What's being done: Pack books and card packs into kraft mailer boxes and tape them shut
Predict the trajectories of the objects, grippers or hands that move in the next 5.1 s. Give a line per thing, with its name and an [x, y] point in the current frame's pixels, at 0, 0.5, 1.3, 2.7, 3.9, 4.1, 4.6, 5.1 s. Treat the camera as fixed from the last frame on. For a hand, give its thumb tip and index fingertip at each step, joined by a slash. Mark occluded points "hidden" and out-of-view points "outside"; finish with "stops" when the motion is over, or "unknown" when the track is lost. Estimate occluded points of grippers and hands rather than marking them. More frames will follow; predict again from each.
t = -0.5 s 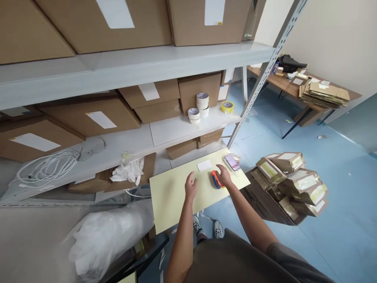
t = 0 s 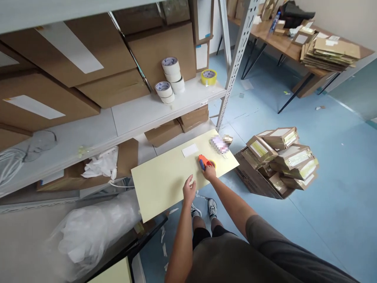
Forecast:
orange and blue tape dispenser: [205, 164] [203, 163] [155, 156] [147, 118] [148, 113] stops
left hand: [195, 179]/[193, 174] [191, 179]/[190, 175] [129, 169]/[138, 165] unknown
right hand: [202, 170]/[203, 167] [204, 171]/[204, 166] [160, 164]/[162, 159] [154, 124]/[149, 118] [156, 133]/[150, 124] [147, 142]/[139, 132] [91, 224]/[75, 212] outside

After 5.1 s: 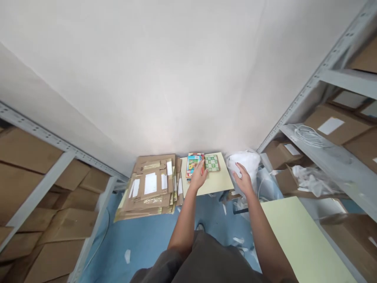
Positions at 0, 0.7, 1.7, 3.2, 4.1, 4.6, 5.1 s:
small turquoise picture book: [193, 164] [193, 164] [190, 160] [333, 240] [355, 234] outside outside
left hand: [207, 169]/[206, 160] [187, 163]/[184, 159] [186, 162]/[185, 160] [323, 233]/[319, 219] [348, 221]/[354, 221] [372, 238]/[371, 231] outside
right hand: [233, 171]/[234, 163] [205, 157]/[204, 150] [195, 164]/[198, 158] [356, 268]/[357, 260] [368, 254]/outside outside outside

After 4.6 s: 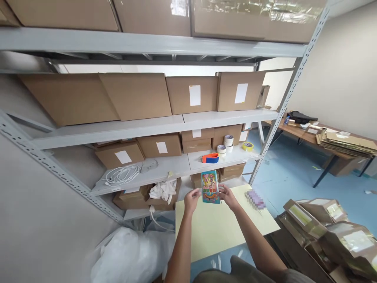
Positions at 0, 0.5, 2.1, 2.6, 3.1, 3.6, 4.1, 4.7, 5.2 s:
orange and blue tape dispenser: [210, 158] [210, 158] [210, 158] [210, 158] [210, 158] [209, 158] [206, 159] [203, 191] [231, 208]
small turquoise picture book: [210, 186] [210, 182] [204, 212] [186, 212] stops
left hand: [203, 193]/[200, 188] [205, 187]/[204, 180] unknown
right hand: [216, 193]/[216, 187] [219, 186]/[218, 178] [212, 218]/[212, 216] [193, 215]/[193, 212] [215, 196]/[213, 190] [214, 162]/[210, 156] [210, 163]/[207, 161] [207, 195]/[206, 194] [236, 212]/[234, 212]

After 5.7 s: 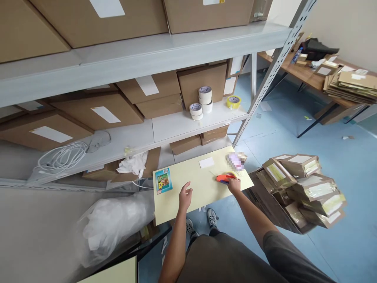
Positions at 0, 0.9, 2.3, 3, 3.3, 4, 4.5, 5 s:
translucent wrapping sheet: hidden hidden hidden [35, 281] [30, 281] [148, 206] [191, 203] [187, 198]
left hand: [191, 188]/[190, 182] [123, 233]/[121, 228] [101, 259]/[98, 253] [59, 280]/[56, 275] [90, 251]/[81, 246] [151, 202]/[153, 195] [190, 190]/[187, 181] [177, 182]/[174, 188]
right hand: [229, 182]/[226, 179] [155, 198]/[153, 196] [97, 249]/[89, 254] [82, 240]/[74, 244] [86, 237]/[81, 243] [165, 186]/[168, 181] [202, 176]/[203, 177] [203, 179]/[203, 182]

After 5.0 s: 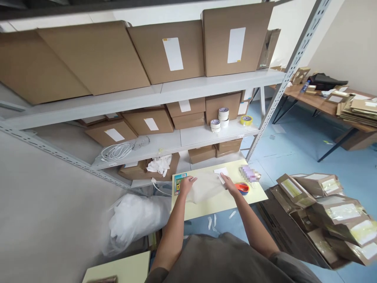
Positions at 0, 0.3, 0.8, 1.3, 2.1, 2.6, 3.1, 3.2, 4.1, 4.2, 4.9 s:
small turquoise picture book: [179, 184] [179, 184] [179, 184] [179, 184] [179, 184] [179, 184] [179, 184] [179, 184] [177, 178] [179, 180] [190, 195]
translucent wrapping sheet: [206, 186] [199, 186] [194, 188] [203, 191] [210, 193] [205, 192] [201, 189] [201, 189] [201, 189] [201, 189] [207, 194]
left hand: [197, 178]/[194, 183] [189, 178]/[187, 179] [183, 179]/[185, 173] [205, 200]/[205, 194] [208, 205]/[208, 197] [197, 200]/[194, 194] [185, 196]/[185, 191] [180, 194]/[178, 189] [172, 183]/[173, 181] [174, 184]/[175, 182] [180, 200]/[178, 196]

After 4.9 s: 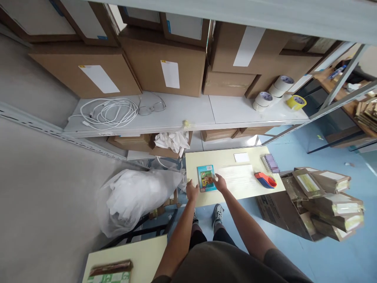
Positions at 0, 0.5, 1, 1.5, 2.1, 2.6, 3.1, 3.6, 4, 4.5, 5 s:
small turquoise picture book: [207, 178] [204, 178] [217, 175] [220, 178] [215, 179] [223, 179] [222, 179] [231, 179] [223, 178] [196, 164] [198, 169]
translucent wrapping sheet: [227, 180] [224, 178] [231, 184] [226, 183] [221, 180] [223, 182] [221, 182] [231, 182] [223, 180] [196, 166] [199, 171]
left hand: [197, 184]/[193, 178] [198, 182]/[199, 182] [221, 187]/[222, 179] [221, 191]/[224, 186] [212, 183]/[211, 177] [231, 192]/[229, 185] [219, 182]/[216, 179] [230, 187]/[229, 182] [217, 180]/[215, 178] [189, 167]/[190, 166] [190, 173]/[191, 168]
right hand: [212, 178]/[214, 173] [205, 183]/[204, 178] [227, 176]/[221, 176] [226, 183]/[223, 182] [217, 179]/[215, 181] [237, 180]/[233, 179] [230, 178]/[225, 178] [242, 179]/[238, 180] [236, 178]/[232, 178] [207, 162]/[202, 162] [208, 166]/[205, 161]

